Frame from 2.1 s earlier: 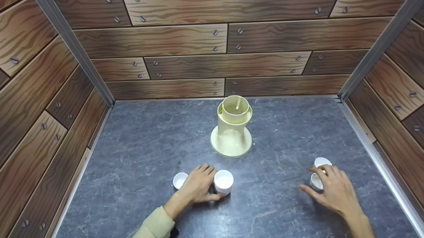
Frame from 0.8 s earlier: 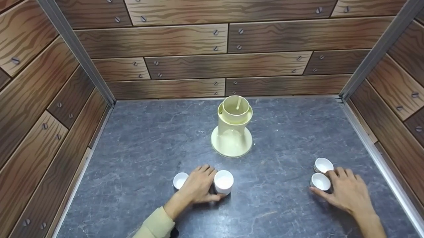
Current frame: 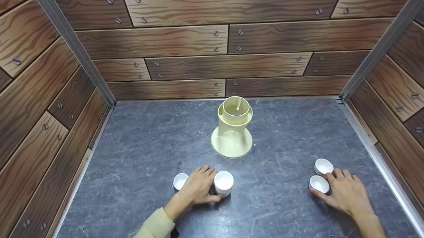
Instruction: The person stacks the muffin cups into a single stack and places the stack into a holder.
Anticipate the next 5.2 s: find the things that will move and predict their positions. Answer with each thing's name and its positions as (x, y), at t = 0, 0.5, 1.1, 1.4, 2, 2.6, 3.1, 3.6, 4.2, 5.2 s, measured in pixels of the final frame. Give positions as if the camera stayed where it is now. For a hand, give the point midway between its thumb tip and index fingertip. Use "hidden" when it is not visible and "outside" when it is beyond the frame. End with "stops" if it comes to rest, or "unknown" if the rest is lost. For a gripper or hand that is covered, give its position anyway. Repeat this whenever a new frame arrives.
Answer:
white paper muffin cup: (319, 184) (311, 181) (293, 174) (285, 175) (275, 175) (264, 175) (257, 175) (250, 173) (244, 172) (232, 175)
right hand: (320, 186) (313, 182) (297, 176) (290, 175) (279, 177) (268, 176) (261, 176) (255, 175) (249, 174) (238, 177)

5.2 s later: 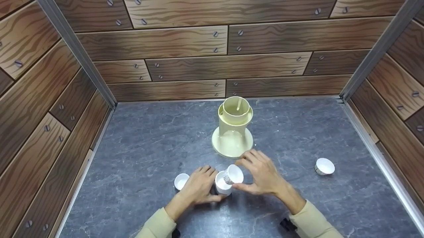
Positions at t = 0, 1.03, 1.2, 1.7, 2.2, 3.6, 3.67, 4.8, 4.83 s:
white paper muffin cup: (233, 175) (227, 177) stops
right hand: (239, 176) (233, 179) (233, 180) (232, 180) (231, 181) (230, 182) (231, 181) (254, 176) (255, 176)

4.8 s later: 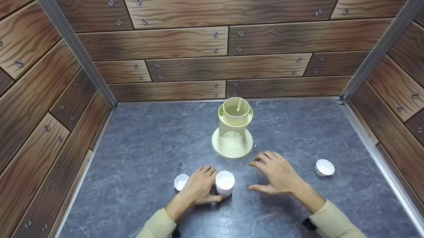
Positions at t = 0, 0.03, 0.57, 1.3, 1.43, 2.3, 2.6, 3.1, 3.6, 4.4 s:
right hand: (254, 177) (255, 177) (271, 173) (291, 167) (294, 167) (312, 163) (316, 164) (323, 166) (327, 168) (322, 169)

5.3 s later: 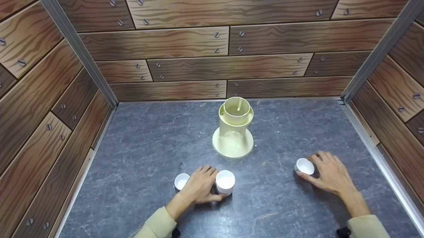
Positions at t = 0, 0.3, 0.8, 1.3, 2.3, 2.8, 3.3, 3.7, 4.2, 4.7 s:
white paper muffin cup: (304, 167) (298, 166) (289, 167) (277, 170) (254, 163) (245, 163) (238, 163) (233, 168) (228, 174) (227, 176)
right hand: (307, 168) (301, 168) (291, 169) (280, 172) (258, 166) (250, 166) (243, 166) (238, 170) (233, 176) (233, 178)

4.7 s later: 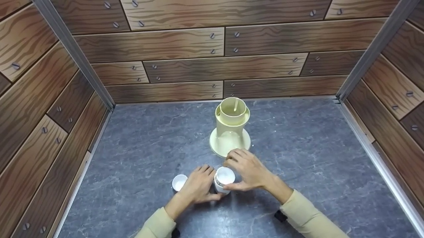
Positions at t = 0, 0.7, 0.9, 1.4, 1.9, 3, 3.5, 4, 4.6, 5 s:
left hand: (227, 185) (226, 186) (226, 186) (226, 186) (222, 187) (206, 182) (197, 180) (191, 181) (189, 183) (187, 184)

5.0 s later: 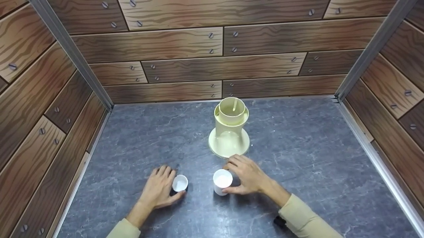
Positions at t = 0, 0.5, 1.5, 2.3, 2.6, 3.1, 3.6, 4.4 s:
white paper muffin cup: (180, 183) (181, 184) (188, 184) (199, 184) (202, 184) (205, 183) (204, 180) (210, 177)
left hand: (187, 184) (187, 184) (194, 185) (204, 186) (207, 186) (210, 184) (210, 181) (216, 179)

